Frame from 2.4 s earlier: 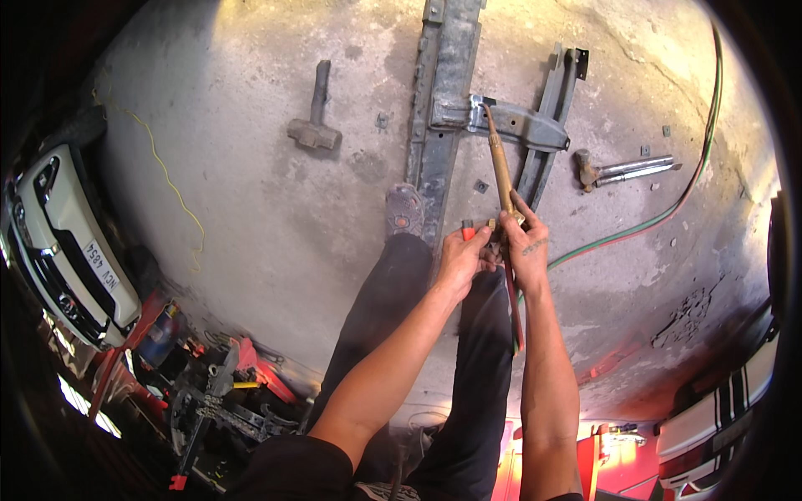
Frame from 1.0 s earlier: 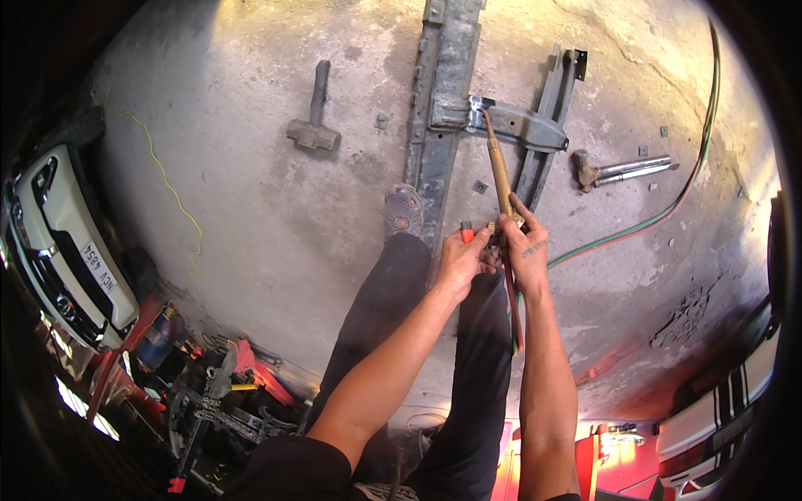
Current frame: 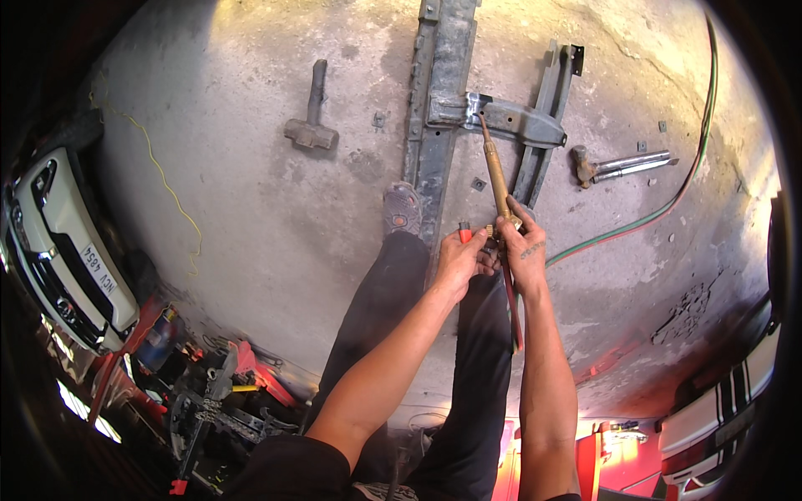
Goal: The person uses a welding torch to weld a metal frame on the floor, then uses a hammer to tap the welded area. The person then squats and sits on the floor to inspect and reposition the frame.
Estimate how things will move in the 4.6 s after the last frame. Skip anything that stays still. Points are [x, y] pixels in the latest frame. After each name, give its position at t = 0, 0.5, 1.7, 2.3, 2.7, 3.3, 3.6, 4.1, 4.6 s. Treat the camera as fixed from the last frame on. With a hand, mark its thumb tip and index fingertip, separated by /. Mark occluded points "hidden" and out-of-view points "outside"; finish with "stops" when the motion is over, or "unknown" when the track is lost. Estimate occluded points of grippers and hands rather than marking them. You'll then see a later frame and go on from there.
small red lighter: [465, 233] [465, 234] [451, 231] [616, 464] [563, 299] [478, 266] stops
left hand: [485, 229]/[492, 237] [483, 230]/[492, 238] [466, 224]/[470, 220] [588, 443]/[615, 402] [566, 310]/[570, 300] [491, 258]/[498, 258] [496, 257]/[502, 256] [498, 261]/[503, 252] [496, 264]/[503, 253]
right hand: [501, 218]/[508, 201] [496, 231]/[507, 203] [494, 240]/[507, 210] [494, 240]/[506, 210] [500, 237]/[512, 211] [498, 237]/[509, 208] [497, 238]/[509, 209] [502, 226]/[509, 212] [500, 230]/[510, 213]

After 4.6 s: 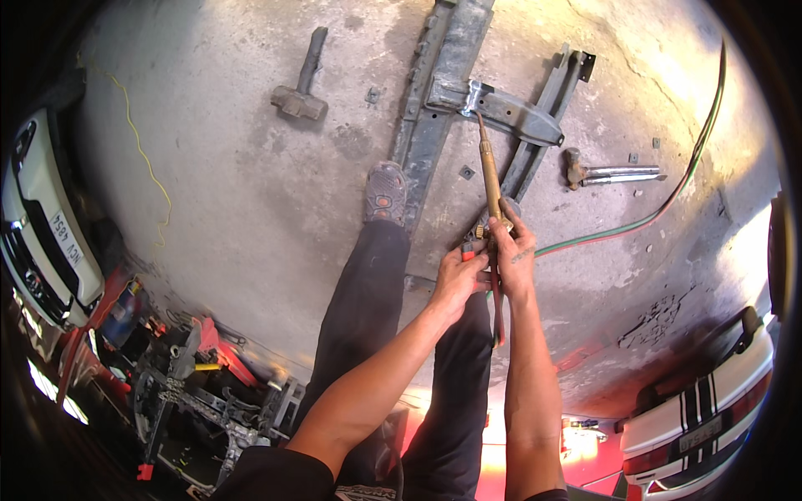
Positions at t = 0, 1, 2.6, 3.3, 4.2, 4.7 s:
brass welding torch with hoses: [493, 187] [490, 187] [492, 180] [496, 181] [496, 173] [497, 171]

